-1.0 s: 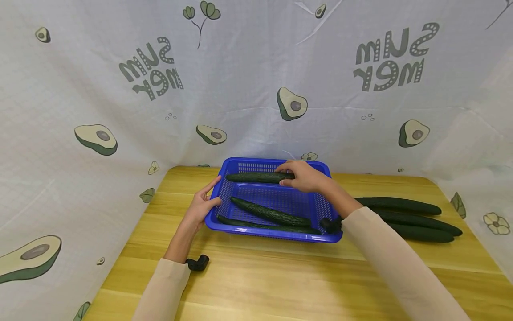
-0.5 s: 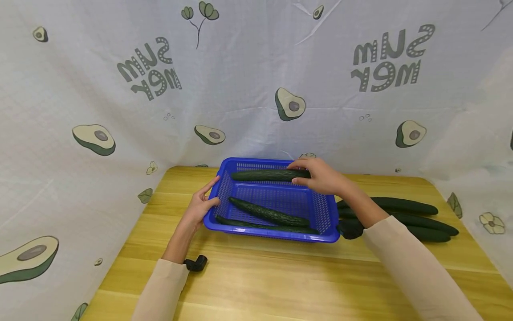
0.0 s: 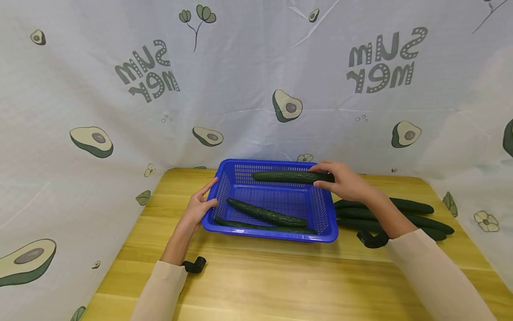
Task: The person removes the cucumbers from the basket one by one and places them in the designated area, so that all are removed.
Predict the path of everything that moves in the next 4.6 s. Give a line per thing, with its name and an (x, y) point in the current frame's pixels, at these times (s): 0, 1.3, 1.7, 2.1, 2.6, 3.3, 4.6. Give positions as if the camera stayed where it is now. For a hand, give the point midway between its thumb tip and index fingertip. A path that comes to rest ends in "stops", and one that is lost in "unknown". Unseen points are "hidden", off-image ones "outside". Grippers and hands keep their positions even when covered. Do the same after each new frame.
dark green cucumber: (293, 177) (363, 196) (385, 204) (387, 221) (386, 236) (387, 239) (398, 241)
right hand: (322, 179) (393, 199) (416, 209) (416, 226) (412, 240) (409, 244) (363, 202)

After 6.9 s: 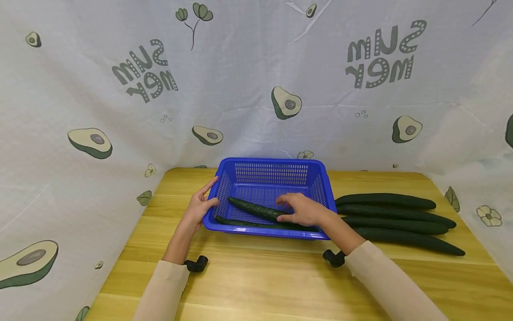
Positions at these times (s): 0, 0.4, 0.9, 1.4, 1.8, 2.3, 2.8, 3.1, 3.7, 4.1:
bumpy dark green cucumber: (268, 213) (268, 213) (268, 211) (270, 210) (266, 207) (270, 195) (284, 194) (294, 195) (323, 199) (341, 203)
right hand: (286, 213) (287, 218) (288, 213) (285, 213) (286, 208) (296, 196) (312, 195) (323, 196) (351, 202) (370, 205)

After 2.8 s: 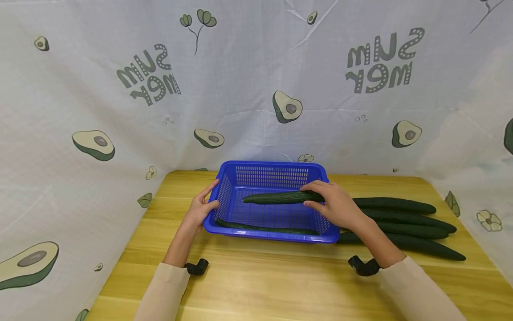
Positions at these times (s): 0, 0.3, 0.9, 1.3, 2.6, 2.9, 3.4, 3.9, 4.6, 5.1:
bumpy dark green cucumber: (285, 197) (294, 197) (323, 202) (341, 206) (393, 228) (395, 238) (392, 249) (389, 249) stops
right hand: (313, 198) (323, 199) (351, 204) (370, 208) (423, 233) (426, 242) (422, 253) (421, 254) (418, 257) (415, 252)

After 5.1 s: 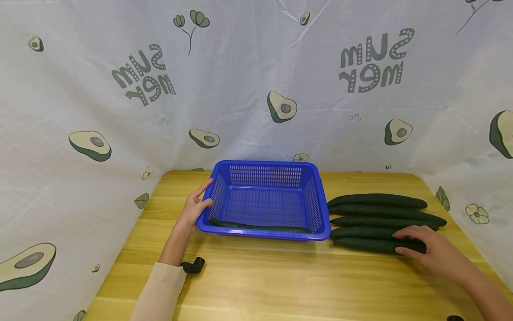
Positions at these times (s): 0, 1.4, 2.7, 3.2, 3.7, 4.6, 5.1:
bumpy dark green cucumber: (379, 245) (381, 272) stops
long slender dark green cucumber: (260, 227) (260, 227) (260, 227) (258, 226) (256, 216) (253, 193) (282, 191)
right hand: (406, 247) (278, 206) (266, 227) (267, 231) (265, 217) (274, 194) (307, 191)

